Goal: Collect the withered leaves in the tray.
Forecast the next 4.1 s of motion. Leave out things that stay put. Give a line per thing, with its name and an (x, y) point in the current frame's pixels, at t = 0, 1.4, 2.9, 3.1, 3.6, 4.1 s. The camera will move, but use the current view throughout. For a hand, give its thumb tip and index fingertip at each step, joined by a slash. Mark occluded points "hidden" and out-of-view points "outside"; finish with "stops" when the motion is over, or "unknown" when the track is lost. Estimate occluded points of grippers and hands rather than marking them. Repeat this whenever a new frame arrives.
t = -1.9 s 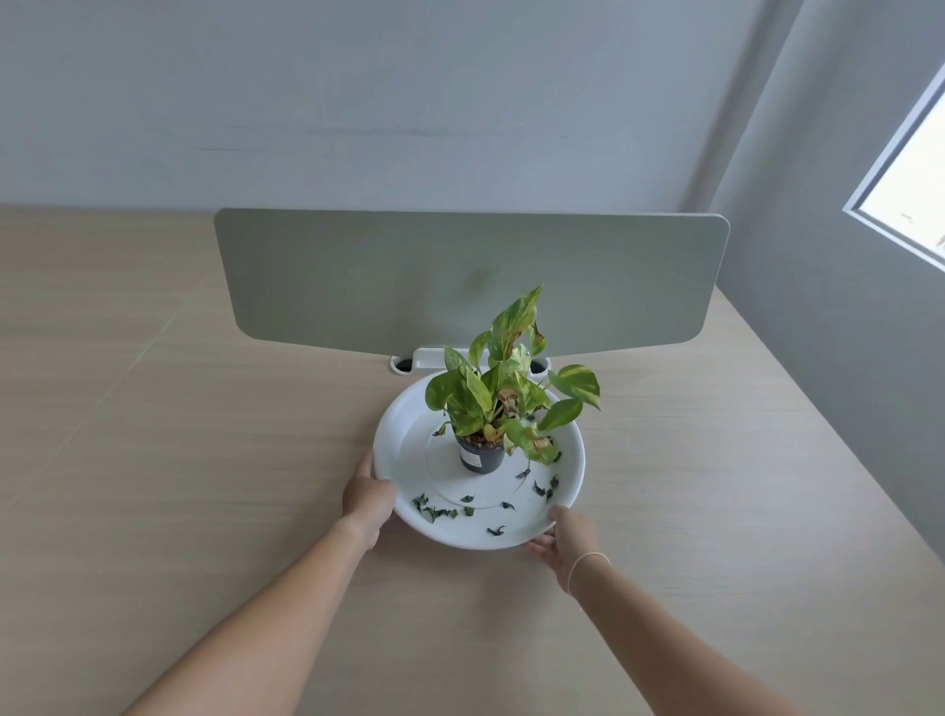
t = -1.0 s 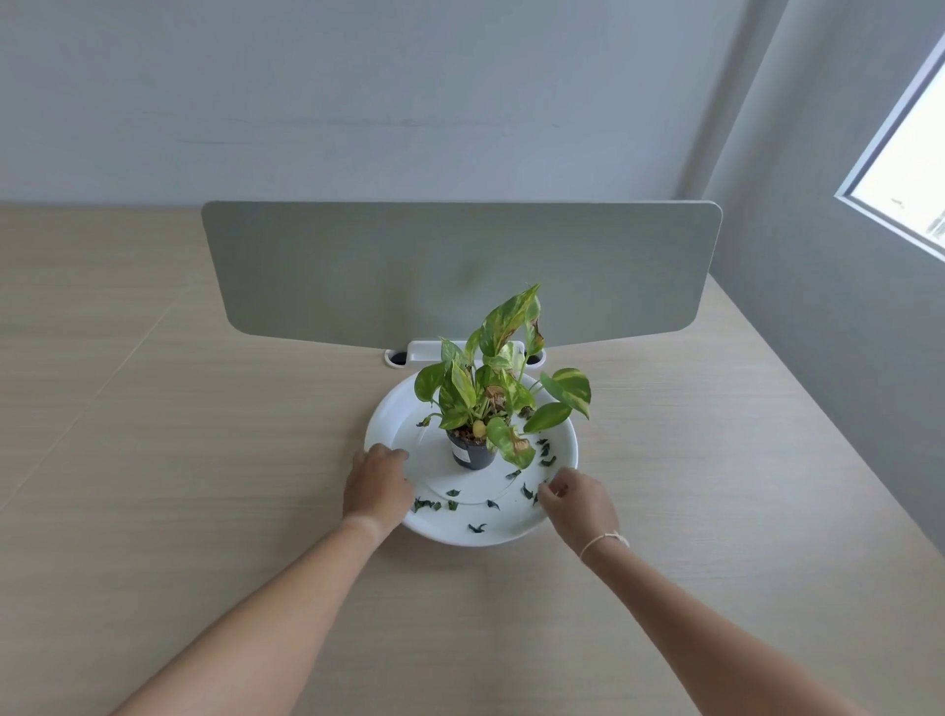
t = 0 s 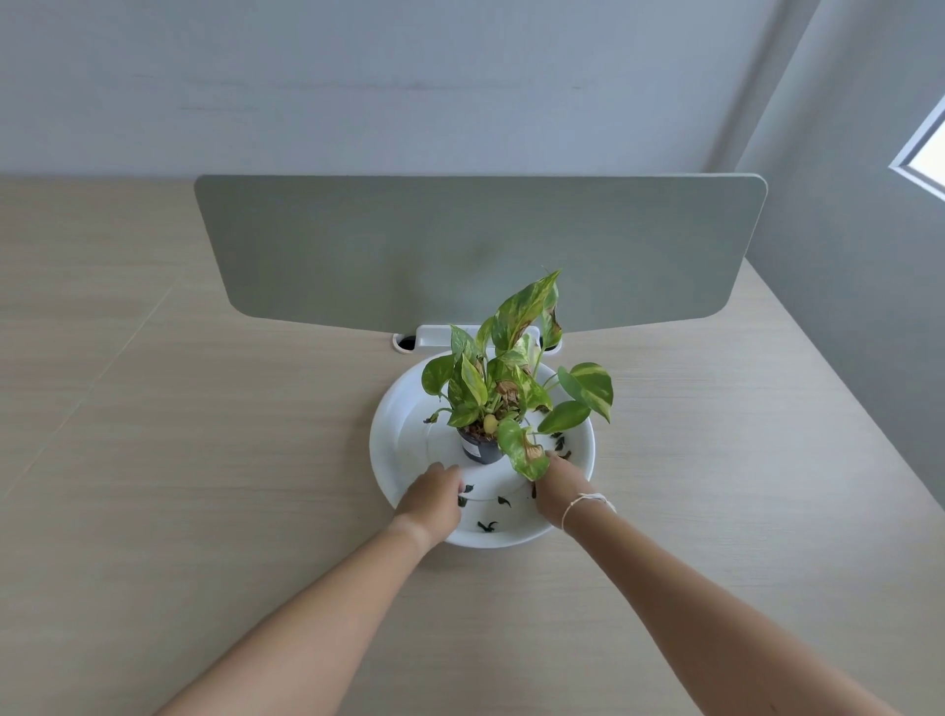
bunch of withered leaf scraps: (459, 495) (451, 508) (476, 510) (482, 514) (474, 515) (465, 517)
left hand: (447, 501)/(456, 486) (442, 495)/(446, 495) (460, 504)/(478, 503) (479, 509)/(487, 505) (469, 506)/(480, 509) (469, 506)/(480, 505)
right hand: (545, 481)/(534, 468) (536, 487)/(521, 486) (520, 478)/(519, 472) (527, 472)/(522, 467) (543, 475)/(527, 465) (543, 476)/(530, 468)

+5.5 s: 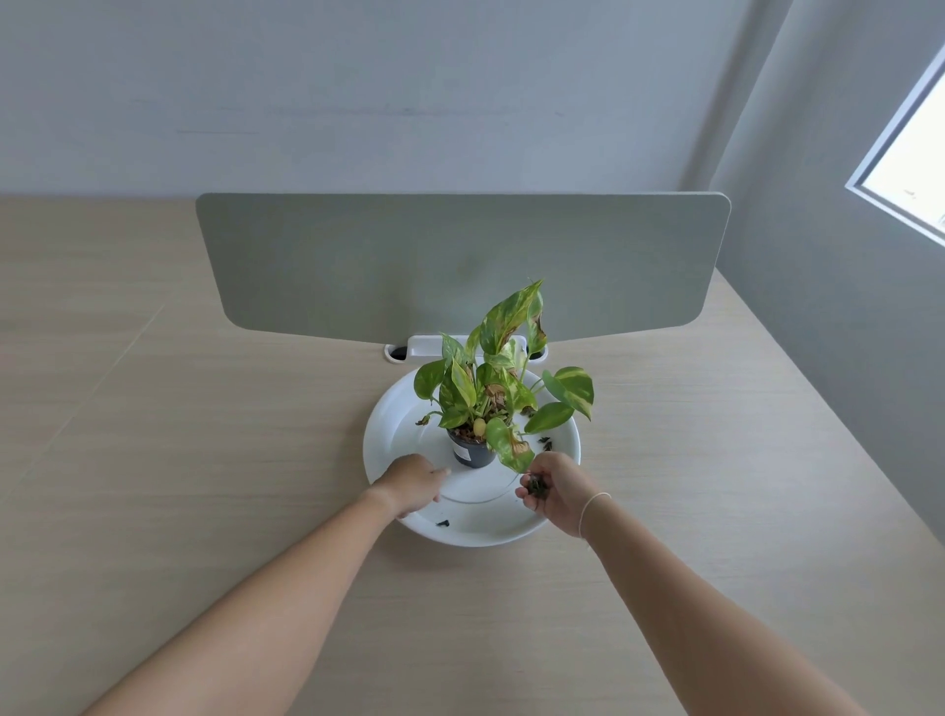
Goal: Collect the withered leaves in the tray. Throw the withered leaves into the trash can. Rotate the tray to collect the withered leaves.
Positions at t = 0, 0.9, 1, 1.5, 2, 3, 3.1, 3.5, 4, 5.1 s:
bunch of withered leaf scraps: hidden hidden hidden (468, 508) (575, 541) outside outside hidden hidden hidden
bunch of withered leaf scraps: (536, 486) (533, 486) (534, 486) (552, 496) (674, 566) outside outside hidden hidden hidden
left hand: (443, 468)/(435, 498) (444, 511)/(437, 514) (445, 510)/(438, 513) (483, 495)/(473, 492) (579, 536)/(582, 529) outside outside outside outside (424, 504)/(403, 481)
right hand: (530, 476)/(526, 473) (525, 473)/(516, 474) (527, 474)/(518, 474) (544, 480)/(534, 480) (669, 547)/(658, 544) outside outside outside outside (564, 479)/(561, 470)

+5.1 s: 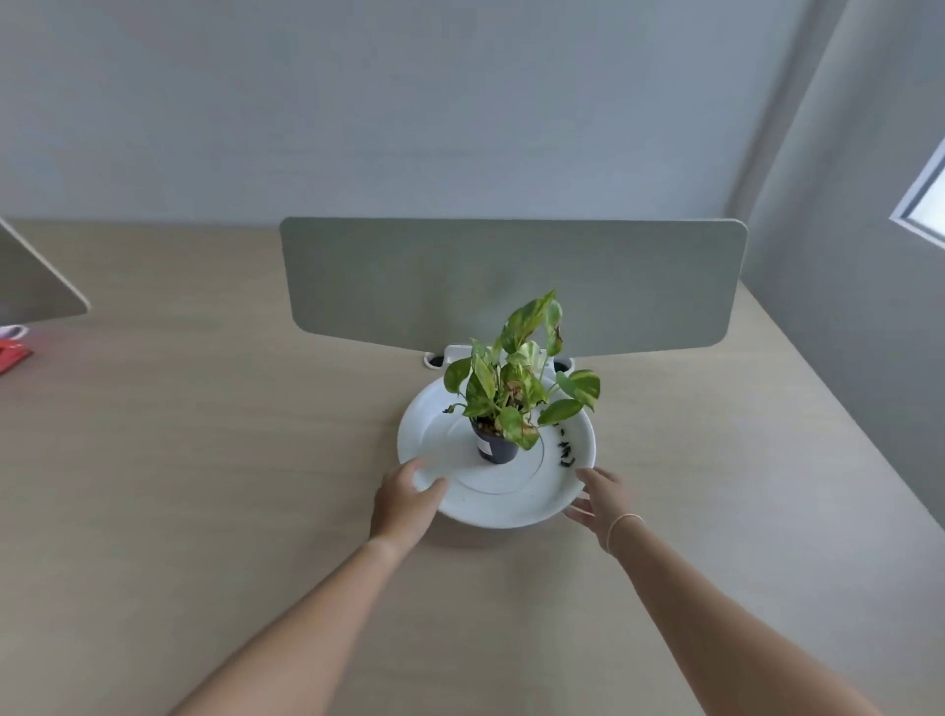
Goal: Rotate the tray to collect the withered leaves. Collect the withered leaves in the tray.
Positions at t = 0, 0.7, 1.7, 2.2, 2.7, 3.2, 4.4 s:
few withered leaf pieces: (560, 430) (560, 430) (560, 430) (560, 430) (560, 430) (560, 430) (531, 507)
left hand: (443, 481)/(427, 463) (432, 483)/(415, 448) (433, 493)/(416, 461) (413, 472)/(381, 438) (432, 488)/(429, 457) (431, 483)/(427, 451) (431, 478)/(419, 434)
right hand: (575, 476)/(574, 471) (558, 501)/(553, 500) (527, 519)/(520, 505) (563, 506)/(562, 497) (550, 512)/(554, 503) (557, 477)/(553, 466) (543, 483)/(544, 485)

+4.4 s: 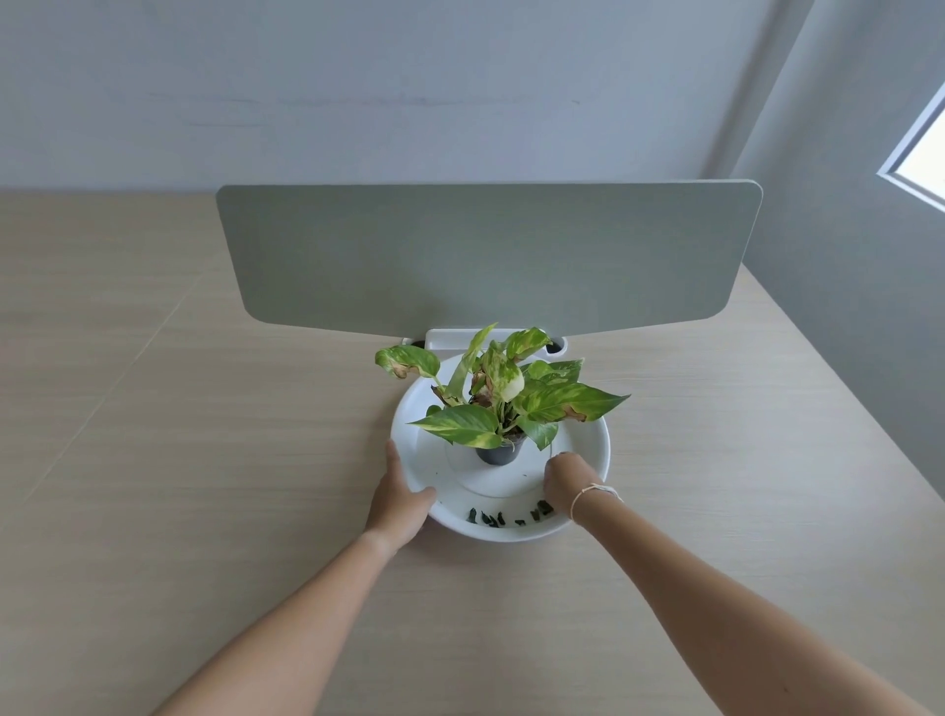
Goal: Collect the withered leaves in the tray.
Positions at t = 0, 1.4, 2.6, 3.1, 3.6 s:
small clump of withered leaves: (487, 518) (496, 517) (479, 510) (537, 510) (698, 576)
few withered leaf pieces: (542, 509) (552, 483) (573, 474) (633, 503) hidden
left hand: (430, 489)/(411, 438) (492, 505)/(476, 507) (477, 502)/(490, 504) (536, 498)/(547, 492) (676, 556)/(694, 550)
right hand: (553, 482)/(552, 482) (536, 478)/(536, 473) (559, 458)/(550, 457) (614, 469)/(606, 475) (807, 582)/(815, 611)

